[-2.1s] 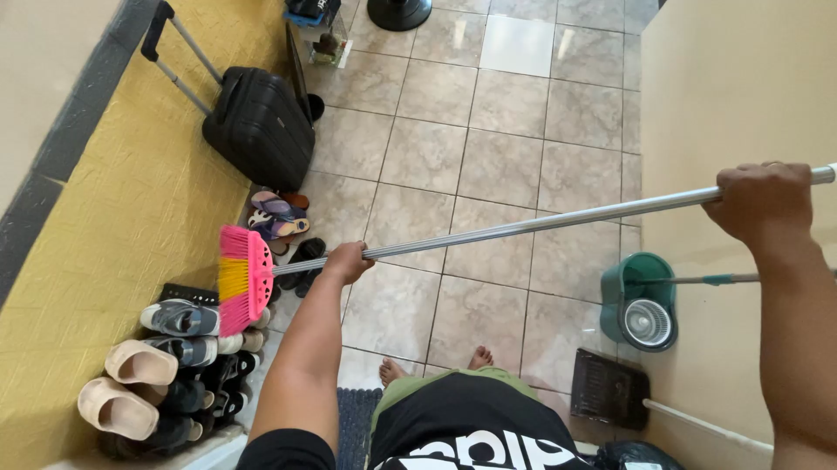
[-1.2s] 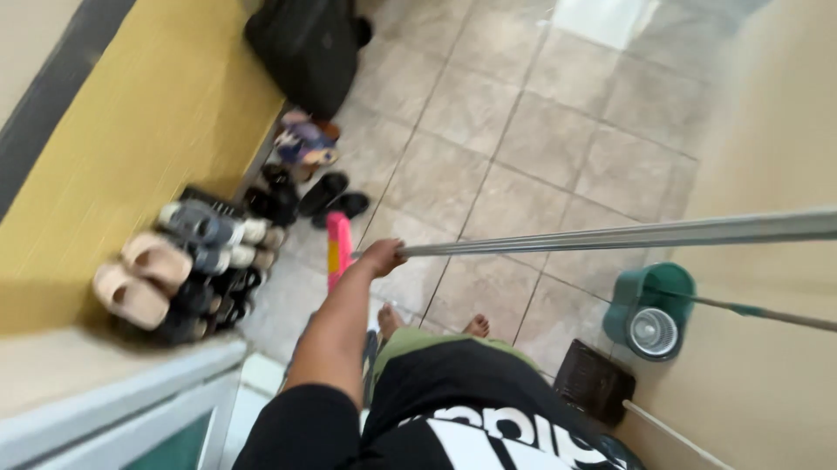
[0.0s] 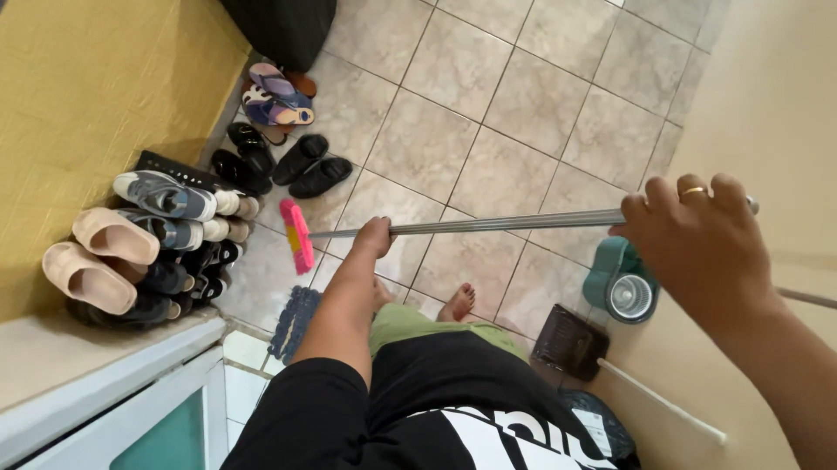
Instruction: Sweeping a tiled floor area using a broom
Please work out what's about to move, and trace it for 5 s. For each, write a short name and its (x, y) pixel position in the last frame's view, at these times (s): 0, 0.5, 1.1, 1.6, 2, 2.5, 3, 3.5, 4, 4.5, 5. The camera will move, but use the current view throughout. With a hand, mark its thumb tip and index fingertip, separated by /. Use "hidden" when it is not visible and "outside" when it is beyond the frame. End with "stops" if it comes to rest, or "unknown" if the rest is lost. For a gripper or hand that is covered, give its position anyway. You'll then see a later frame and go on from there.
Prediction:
pink broom with metal handle: (425, 228) (408, 245) (404, 230) (447, 214) (487, 199) (396, 233) (466, 206) (437, 185) (397, 195) (422, 204) (442, 206)
black loafer shoe: (322, 178) (322, 178) (322, 178) (322, 178) (322, 178) (322, 178) (322, 178) (322, 178) (281, 193) (290, 200) (290, 200)
black loafer shoe: (299, 158) (299, 158) (299, 158) (299, 158) (299, 158) (299, 158) (299, 158) (299, 158) (268, 133) (295, 156) (295, 156)
left hand: (398, 232)/(389, 230) (396, 252)/(387, 244) (389, 239)/(380, 231) (423, 224)/(420, 221) (472, 209)/(463, 208) (388, 243)/(382, 241) (467, 215)/(457, 213) (444, 199)/(439, 195) (397, 207)/(388, 205) (421, 216)/(416, 213) (437, 218)/(430, 218)
right hand: (618, 228)/(656, 211) (537, 251)/(552, 245) (538, 213)/(539, 215) (561, 191)/(577, 218) (674, 167)/(677, 177) (507, 192)/(510, 219) (678, 177)/(656, 207) (627, 173)/(603, 196) (540, 155)/(545, 184) (561, 167)/(573, 190) (614, 149)/(614, 182)

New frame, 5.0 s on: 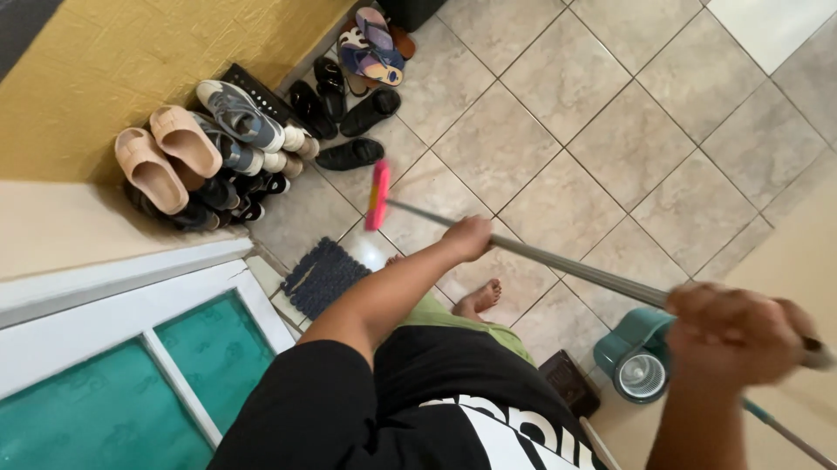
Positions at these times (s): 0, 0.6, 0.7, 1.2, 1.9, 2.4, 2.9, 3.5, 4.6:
pink broom with metal handle: (507, 244) (554, 240) (572, 240) (468, 259) (567, 210) (480, 182) (576, 156) (563, 162) (537, 124)
black loafer shoe: (351, 155) (351, 155) (351, 155) (351, 155) (351, 155) (344, 133) (340, 154) stops
left hand: (492, 242)/(484, 239) (530, 235)/(524, 228) (544, 231)/(538, 226) (429, 251)/(424, 248) (549, 216)/(538, 210) (465, 192)/(456, 186) (541, 173)/(536, 167) (520, 183)/(515, 181) (499, 150)/(492, 147)
right hand: (733, 291)/(715, 324) (756, 319)/(790, 348) (830, 322)/outside (632, 274)/(629, 302) (819, 287)/(830, 318) (651, 195)/(663, 219) outside/(818, 204) (785, 117)/(788, 151) (741, 63)/(741, 95)

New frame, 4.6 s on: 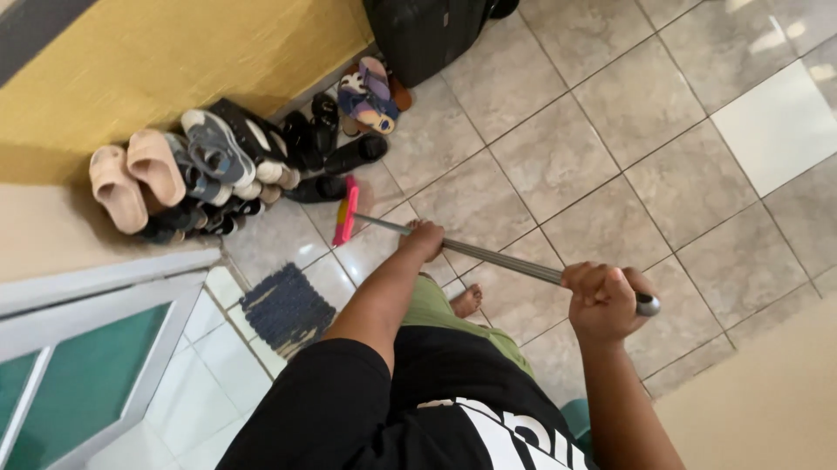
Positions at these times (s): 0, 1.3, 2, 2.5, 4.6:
pink broom with metal handle: (458, 247) (547, 229) (557, 209) (608, 210) (604, 291)
left hand: (440, 246)/(436, 239) (530, 233)/(529, 225) (532, 207)/(531, 204) (570, 208)/(567, 204) (574, 281)/(570, 277)
right hand: (612, 275)/(609, 302) (719, 344)/(690, 380) (702, 303)/(676, 320) (825, 334)/outside outside

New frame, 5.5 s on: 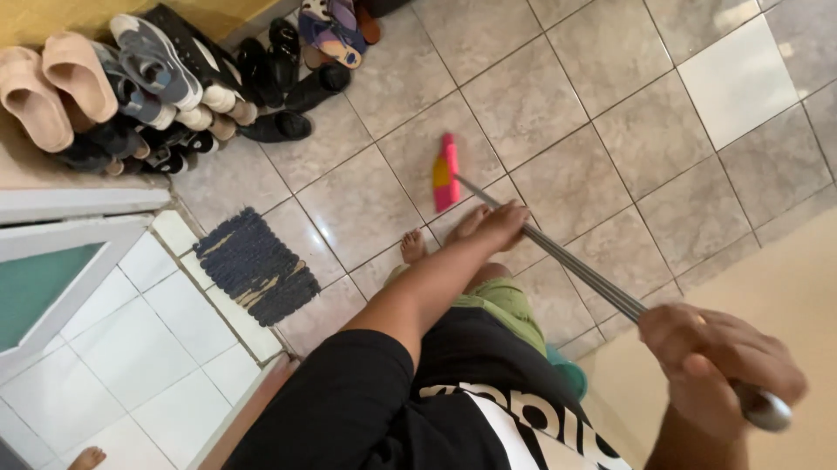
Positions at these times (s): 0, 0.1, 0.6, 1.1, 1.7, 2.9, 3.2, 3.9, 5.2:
pink broom with metal handle: (539, 238) (553, 241) (416, 240) (384, 230) (477, 201) (398, 214) (472, 194) (517, 198) (667, 172)
left hand: (522, 233)/(522, 228) (537, 236)/(534, 231) (398, 237)/(396, 235) (380, 231)/(371, 221) (472, 195)/(471, 190) (387, 215)/(385, 206) (456, 195)/(455, 185) (476, 199)/(471, 194) (589, 174)/(589, 174)
right hand: (695, 365)/(699, 383) (728, 386)/(745, 384) (604, 281)/(588, 291) (472, 254)/(481, 279) (575, 288)/(580, 315) (482, 234)/(486, 260) (594, 241)/(588, 275) (744, 276)/(728, 298) outside

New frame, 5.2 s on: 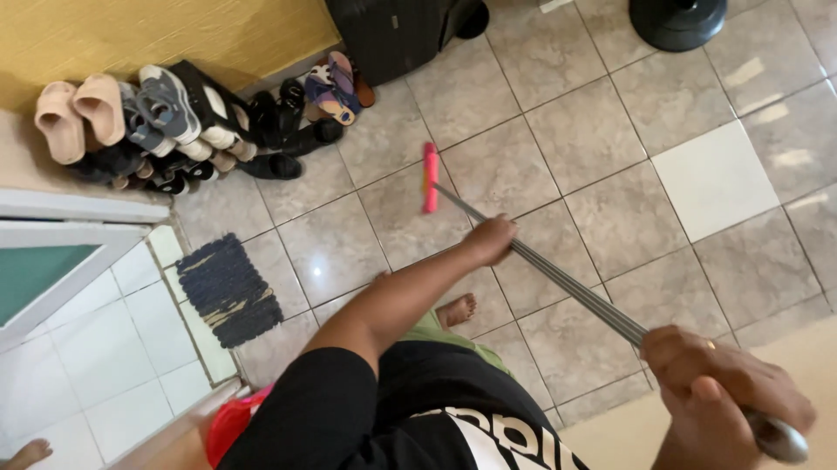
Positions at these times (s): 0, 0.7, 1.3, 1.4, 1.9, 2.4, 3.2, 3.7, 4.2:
pink broom with metal handle: (526, 252) (454, 193) (532, 168) (525, 157) (444, 130) (502, 137) (435, 176) (510, 174) (541, 226)
left hand: (507, 246)/(507, 246) (443, 193)/(441, 198) (519, 192)/(516, 191) (514, 185)/(510, 182) (433, 151)/(437, 156) (498, 159)/(502, 163) (433, 212)/(427, 210) (506, 196)/(505, 197) (525, 239)/(509, 230)
right hand: (687, 385)/(716, 410) (525, 220)/(518, 249) (641, 191)/(643, 197) (658, 195)/(685, 217) (503, 120)/(494, 153) (544, 157)/(539, 172) (500, 148)/(499, 181) (586, 170)/(591, 210) outside

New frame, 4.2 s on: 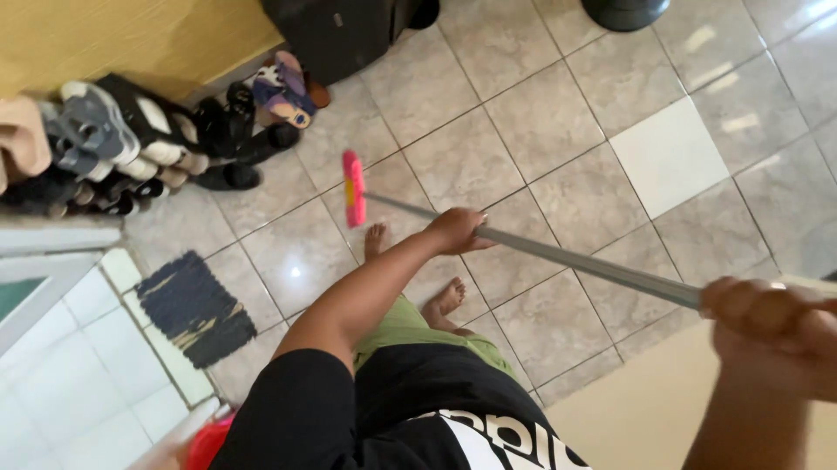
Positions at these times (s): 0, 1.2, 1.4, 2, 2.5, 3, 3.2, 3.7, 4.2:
pink broom with metal handle: (504, 238) (488, 271) (493, 271) (362, 286) (384, 289) (491, 282) (512, 285) (421, 294) (525, 256)
left hand: (492, 244)/(476, 236) (489, 254)/(485, 249) (498, 254)/(491, 247) (365, 276)/(364, 266) (384, 277)/(382, 266) (482, 266)/(484, 255) (506, 272)/(494, 268) (407, 280)/(405, 278) (500, 242)/(500, 246)
right hand: (813, 319)/(793, 344) (567, 393)/(590, 411) (576, 404)/(592, 413) (490, 339)/(475, 349) (448, 343)/(449, 364) (638, 378)/(629, 395) (753, 411)/(750, 439) (530, 331)/(533, 350) (694, 298)/(705, 324)

